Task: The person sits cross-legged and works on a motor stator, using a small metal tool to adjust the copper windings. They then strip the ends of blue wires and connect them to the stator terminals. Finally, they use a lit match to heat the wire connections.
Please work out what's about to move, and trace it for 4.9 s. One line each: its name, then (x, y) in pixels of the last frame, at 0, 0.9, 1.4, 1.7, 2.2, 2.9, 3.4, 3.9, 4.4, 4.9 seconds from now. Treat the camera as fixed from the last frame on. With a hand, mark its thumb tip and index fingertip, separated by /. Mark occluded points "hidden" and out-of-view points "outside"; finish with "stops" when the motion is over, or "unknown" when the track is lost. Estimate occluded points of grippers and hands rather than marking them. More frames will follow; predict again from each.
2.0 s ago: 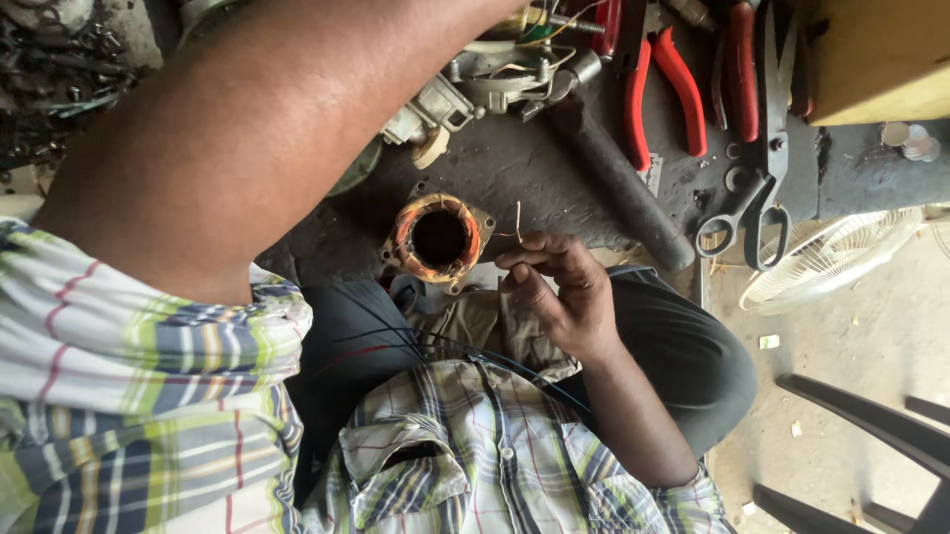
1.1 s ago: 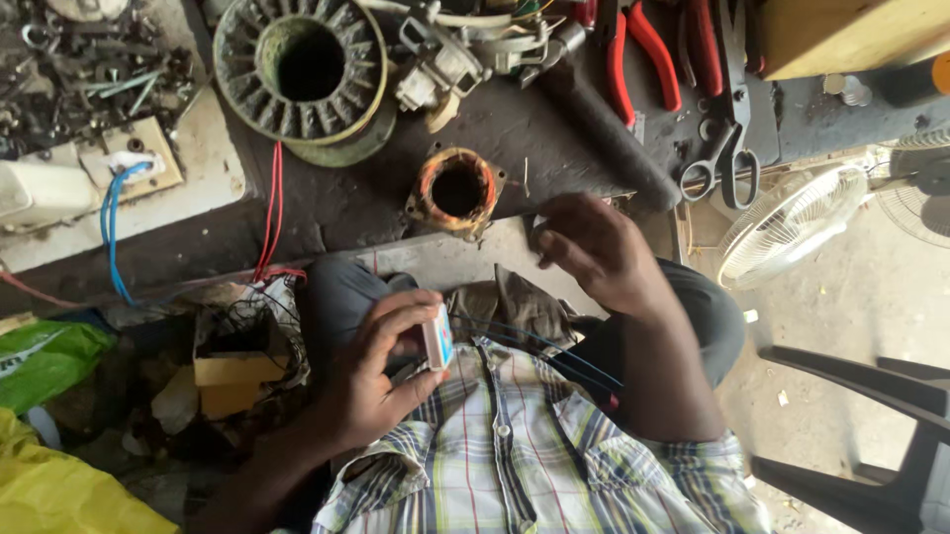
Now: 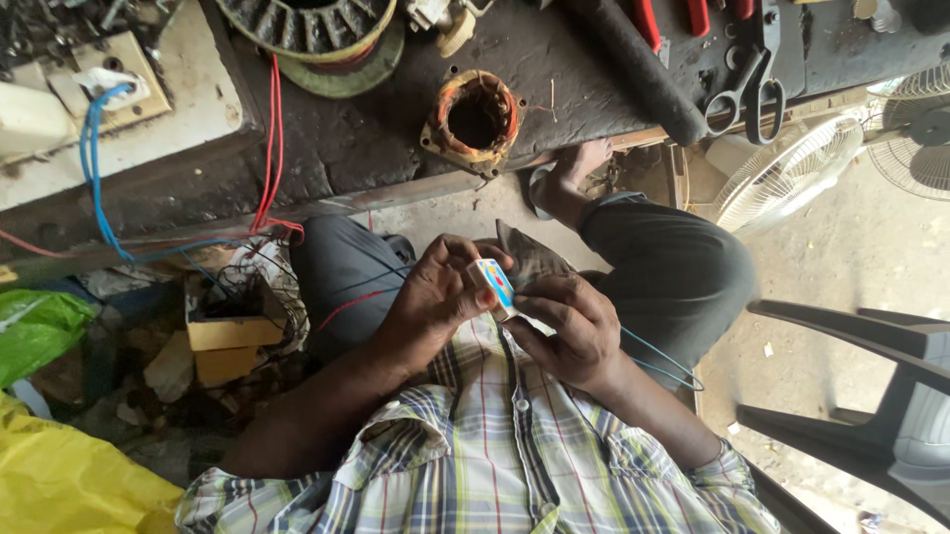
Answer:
small blue matchbox: (493, 288) (495, 285) (493, 286) (484, 286) (494, 285) (498, 283) (482, 280) (486, 279) (448, 262) (421, 154)
wooden matchstick: hidden hidden (540, 308) (523, 281) (549, 281) (528, 338) (564, 241) (525, 246) (572, 228) (588, 164)
left hand: (486, 296)/(479, 261) (496, 304)/(499, 280) (503, 296)/(506, 280) (468, 266)/(500, 266) (479, 299)/(501, 259) (502, 310)/(500, 254) (481, 291)/(477, 253) (489, 293)/(481, 249) (457, 298)/(447, 229) (442, 227)/(413, 106)
right hand: (507, 321)/(522, 300) (519, 297)/(520, 282) (516, 303)/(516, 287) (530, 295)/(536, 284) (565, 300)/(562, 294) (538, 360)/(545, 355) (577, 260)/(579, 252) (551, 267)/(552, 260) (600, 233)/(596, 227) (617, 166)/(611, 156)

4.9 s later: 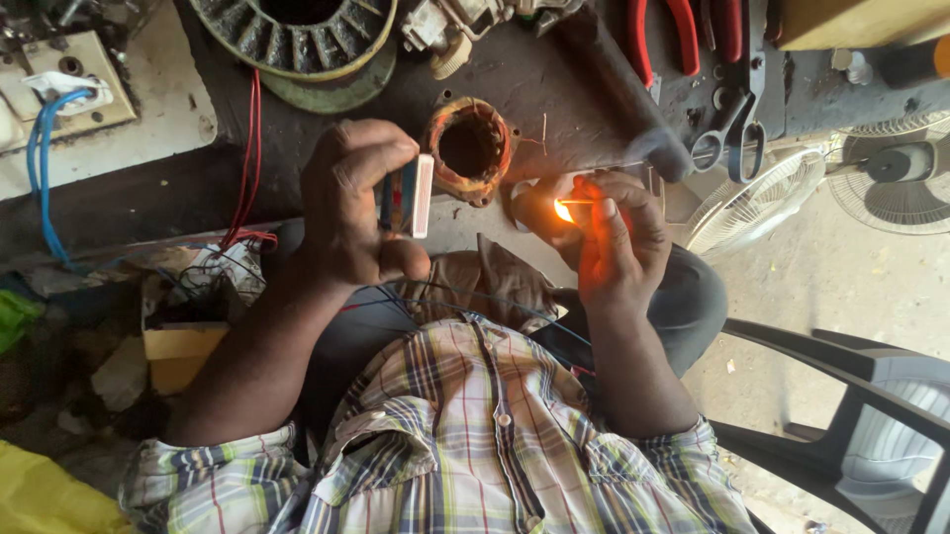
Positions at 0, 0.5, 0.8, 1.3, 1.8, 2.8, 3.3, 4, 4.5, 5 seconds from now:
small blue matchbox: (407, 196) (401, 151) (402, 148) (400, 150) (407, 156) (550, 252) (564, 247) (565, 251) stops
wooden matchstick: (576, 202) (569, 195) (573, 194) (583, 190) (636, 198) (593, 226) (571, 237) (562, 249) stops
left hand: (425, 271)/(400, 145) (410, 243)/(390, 118) (414, 248)/(393, 119) (409, 246)/(390, 120) (411, 246)/(392, 125) (567, 299)/(558, 183) (564, 302)/(568, 191) (561, 307)/(570, 198) stops
right hand: (605, 206)/(599, 196) (598, 196)/(589, 185) (598, 195)/(591, 184) (612, 191)/(602, 181) (660, 203)/(650, 191) (613, 228)/(605, 220) (592, 237)/(583, 230) (582, 247)/(573, 241) (577, 245)/(567, 238) (576, 248)/(565, 240)

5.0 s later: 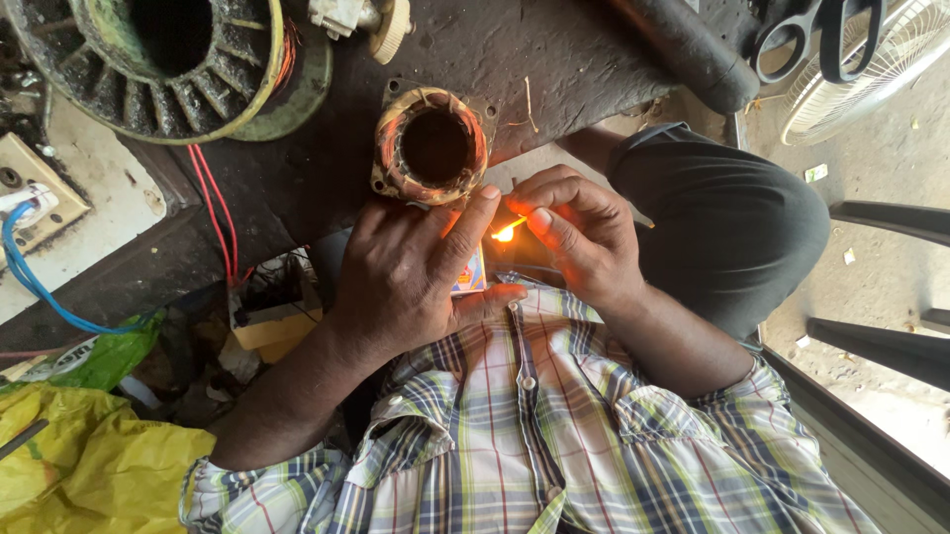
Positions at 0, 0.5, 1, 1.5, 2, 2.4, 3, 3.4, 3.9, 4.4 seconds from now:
small blue matchbox: (465, 266) (461, 264) (438, 288) (286, 181) (248, 161) stops
wooden matchstick: (515, 224) (514, 230) (614, 169) (602, 168) (597, 171) (590, 177) (565, 196) (542, 192) (455, 149) (418, 147)
left hand: (525, 298)/(487, 186) (520, 298)/(483, 184) (497, 321)/(449, 218) (360, 196)/(258, 139) (401, 186)/(383, 151) (409, 172)/(403, 155) (408, 157)/(400, 156) (377, 179)/(336, 134) (414, 195)/(339, 143) (415, 211)/(336, 157)
right hand: (538, 218)/(523, 212) (536, 222)/(522, 220) (640, 177)/(637, 165) (621, 181)/(625, 170) (617, 185)/(625, 171) (609, 192)/(619, 178) (587, 209)/(596, 196) (564, 203)/(583, 168) (485, 161)/(515, 125) (446, 153)/(465, 126)

